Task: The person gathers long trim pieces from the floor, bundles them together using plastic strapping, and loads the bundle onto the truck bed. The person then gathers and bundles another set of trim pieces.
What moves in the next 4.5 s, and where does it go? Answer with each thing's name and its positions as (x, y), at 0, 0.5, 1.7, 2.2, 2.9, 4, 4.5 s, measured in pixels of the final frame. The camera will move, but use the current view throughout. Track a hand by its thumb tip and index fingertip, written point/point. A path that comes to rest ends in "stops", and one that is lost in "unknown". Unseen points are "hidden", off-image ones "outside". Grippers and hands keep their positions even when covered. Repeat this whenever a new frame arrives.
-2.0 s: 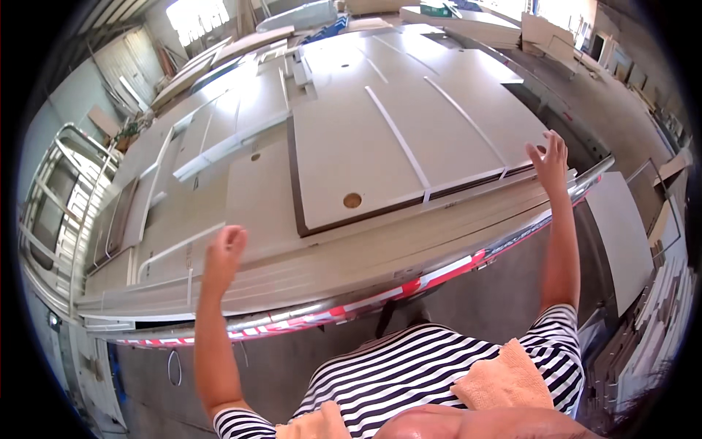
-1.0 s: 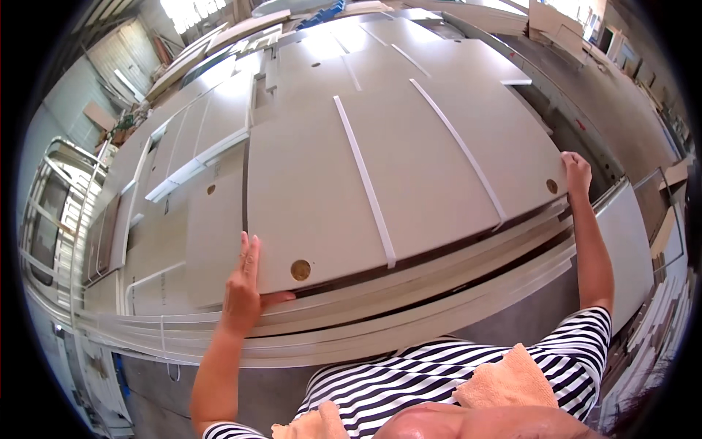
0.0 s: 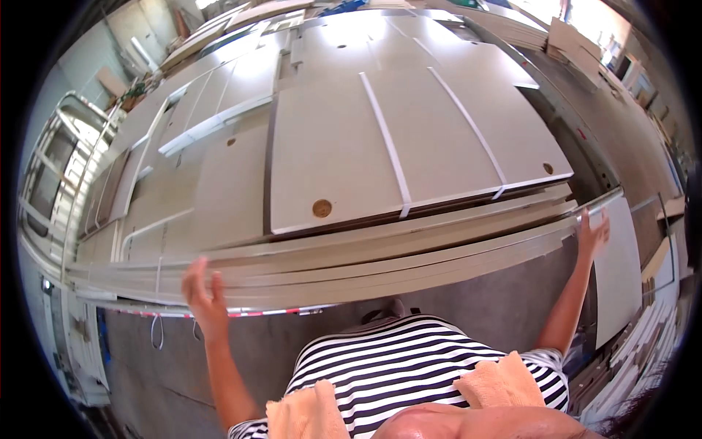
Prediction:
strapped bundle of long trim pieces: (346, 269) (269, 285) (245, 225) (218, 222) (238, 212) hidden hidden
left hand: (223, 274)/(200, 259) (185, 282)/(177, 296) (153, 249)/(162, 251) (153, 239)/(164, 234) (359, 376)/(350, 376) unknown
right hand: (586, 212)/(600, 213) (579, 216)/(576, 211) (589, 132)/(596, 133) (429, 161)/(432, 129) (380, 272)/(360, 246) unknown

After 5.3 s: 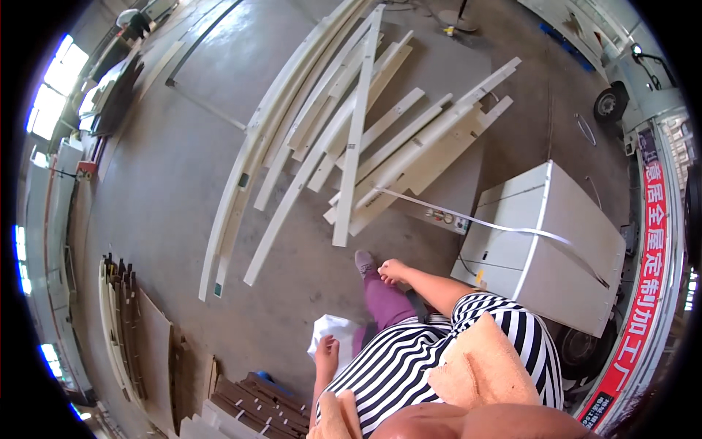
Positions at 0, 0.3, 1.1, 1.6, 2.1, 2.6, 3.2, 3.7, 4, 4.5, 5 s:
bunch of long white trim pieces: (252, 137) (252, 137) (259, 140) (260, 146) (272, 140) (343, 144) (438, 274) (430, 295) (434, 308) (427, 299) (456, 385)
left hand: (336, 343)/(331, 337) (272, 308)/(268, 307) (234, 257)/(227, 249) (229, 319)/(221, 306) (223, 320)/(209, 303) (217, 304)/(211, 276) (228, 318)/(225, 287) (249, 338)/(253, 310) (286, 340)/(293, 313) (322, 338)/(321, 324) (370, 412)/(369, 413)
right hand: (376, 271)/(379, 275) (344, 238)/(345, 244) (297, 264)/(300, 270) (269, 169)/(267, 182) (280, 197)/(257, 209) (304, 212)/(280, 205) (388, 305)/(374, 279) (346, 323)/(340, 302) (309, 326)/(315, 319) (335, 332)/(326, 326) (351, 410)/(382, 421)

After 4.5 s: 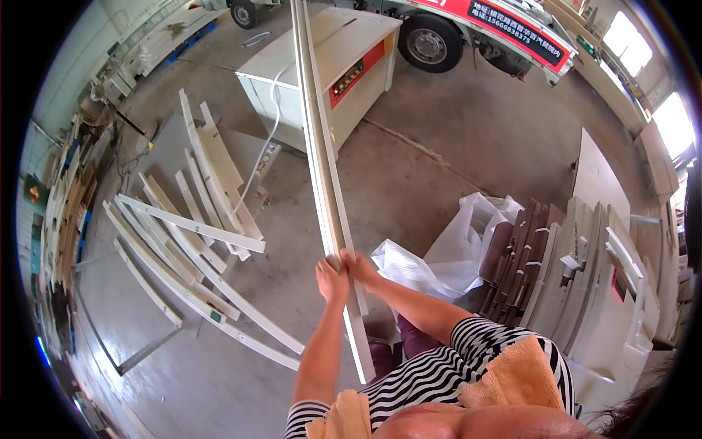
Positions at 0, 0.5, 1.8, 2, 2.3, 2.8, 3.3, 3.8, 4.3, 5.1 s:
bunch of long white trim pieces: (321, 165) (407, 130) (401, 97) (401, 97) (401, 97) (401, 97) (401, 97) (401, 97) (401, 97) (387, 59)
pair of long white trim pieces: (206, 309) (206, 309) (207, 313) (197, 318) (194, 311) (229, 290) (296, 257) (313, 110) (359, 76) (384, 55)
left hand: (342, 260)/(330, 262) (439, 215)/(449, 221) (315, 373)/(312, 382) (313, 373)/(310, 376) (341, 347)/(331, 346) (269, 295)/(292, 275) (305, 271)/(330, 248) (366, 171)/(371, 165) (386, 130)/(386, 133) (400, 101)/(401, 112)
right hand: (344, 251)/(344, 262) (446, 242)/(459, 205) (290, 346)/(293, 332) (291, 351)/(291, 339) (311, 341)/(309, 326) (448, 342)/(442, 311) (519, 315)/(511, 286) (497, 295)/(499, 276) (451, 255)/(455, 244) (454, 165)/(464, 150)

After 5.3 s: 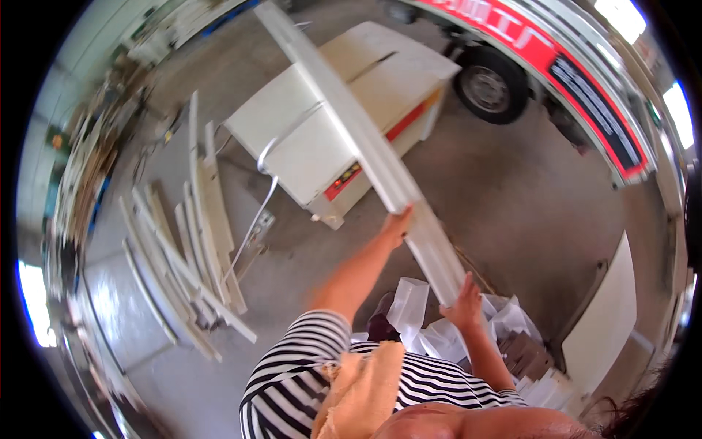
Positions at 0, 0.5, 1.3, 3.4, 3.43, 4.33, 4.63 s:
bunch of long white trim pieces: (378, 165) (387, 135) (401, 168) stops
pair of long white trim pieces: (371, 169) (381, 140) hidden hidden hidden hidden hidden
single white trim strip: (186, 269) (186, 269) (301, 190) (415, 239) (406, 240) (358, 170) (380, 140)
left hand: (416, 205)/(415, 214) (307, 295)/(301, 299) (240, 327)/(230, 329) (364, 206)/(358, 194) (370, 182)/(359, 172) (404, 147)/(384, 140) (413, 94)/(406, 103)
right hand: (444, 308)/(472, 275) (480, 283)/(498, 256) (371, 244)/(379, 232) (438, 282)/(446, 277) (438, 286)/(445, 282) (414, 264)/(416, 258) (407, 295)/(418, 281)

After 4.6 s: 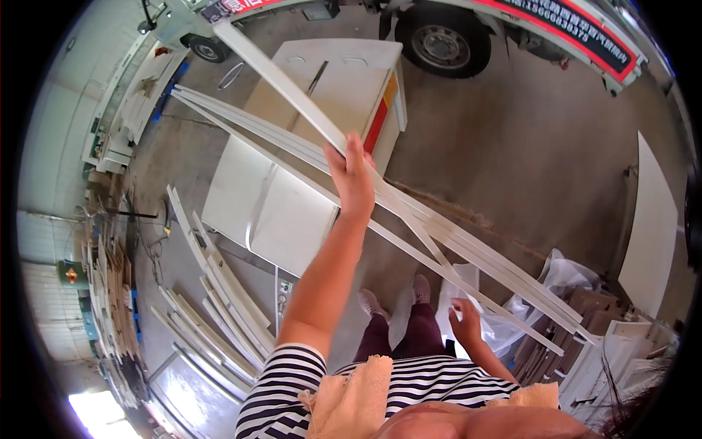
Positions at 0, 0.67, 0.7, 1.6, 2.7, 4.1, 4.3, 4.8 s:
single white trim strip: (356, 162) (155, 204) (161, 200) (265, 160) hidden hidden hidden hidden
pair of shorter white trim pieces: (212, 274) (212, 274) (212, 274) (212, 274) (226, 305) (271, 281) (267, 271) (316, 220)
left hand: (351, 134)/(351, 144) (64, 159)/(82, 165) (83, 160)/(105, 171) (308, 282)/(302, 276) (288, 373)/(293, 379) (358, 417)/(349, 419) (359, 404)/(349, 403) (372, 348)/(360, 337)
right hand: (446, 316)/(452, 299) (377, 265)/(374, 242) (366, 268)/(362, 244) (337, 194)/(327, 176) (271, 311)/(275, 305) (253, 318)/(262, 318) (280, 345)/(290, 323) (383, 300)/(385, 277)

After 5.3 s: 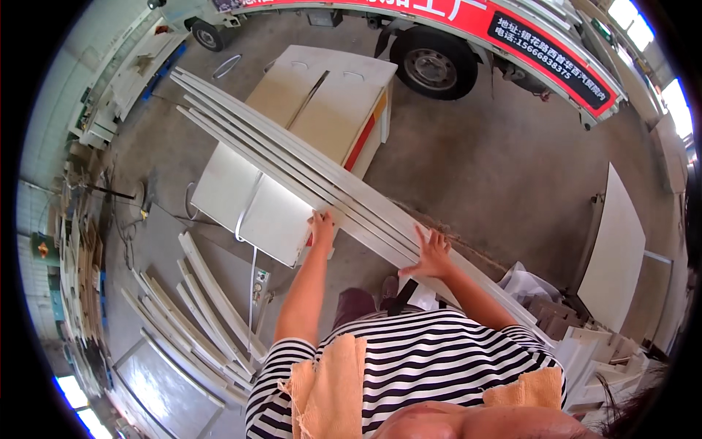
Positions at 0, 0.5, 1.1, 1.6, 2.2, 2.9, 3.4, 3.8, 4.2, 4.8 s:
bunch of long white trim pieces: (351, 200) (339, 140) (327, 92) (323, 85) (316, 44) (316, 44) (316, 44) (315, 46) (312, 54) (338, 62)
pair of shorter white trim pieces: (307, 194) (299, 131) hidden hidden hidden hidden hidden hidden hidden hidden
white plastic strapping band: (242, 219) (242, 219) (242, 219) (214, 177) (299, 94) (292, 81) (269, 113) (264, 96) (306, 106) (306, 106)
left hand: (327, 209)/(318, 210) (328, 150)/(320, 155) (264, 161)/(254, 165) (203, 188)/(203, 189) (246, 122)/(242, 112) (159, 196)/(147, 197) (161, 172)/(161, 174) (198, 152)/(189, 149) (278, 115)/(261, 108) (316, 200)/(304, 194)
right hand: (402, 272)/(420, 222) (417, 204)/(409, 162) (398, 129)/(386, 97) (391, 133)/(382, 101) (369, 52)/(368, 52) (342, 31)/(342, 38) (317, 84)/(318, 87) (358, 119)/(353, 90) (362, 128)/(356, 96) (360, 135)/(354, 97)

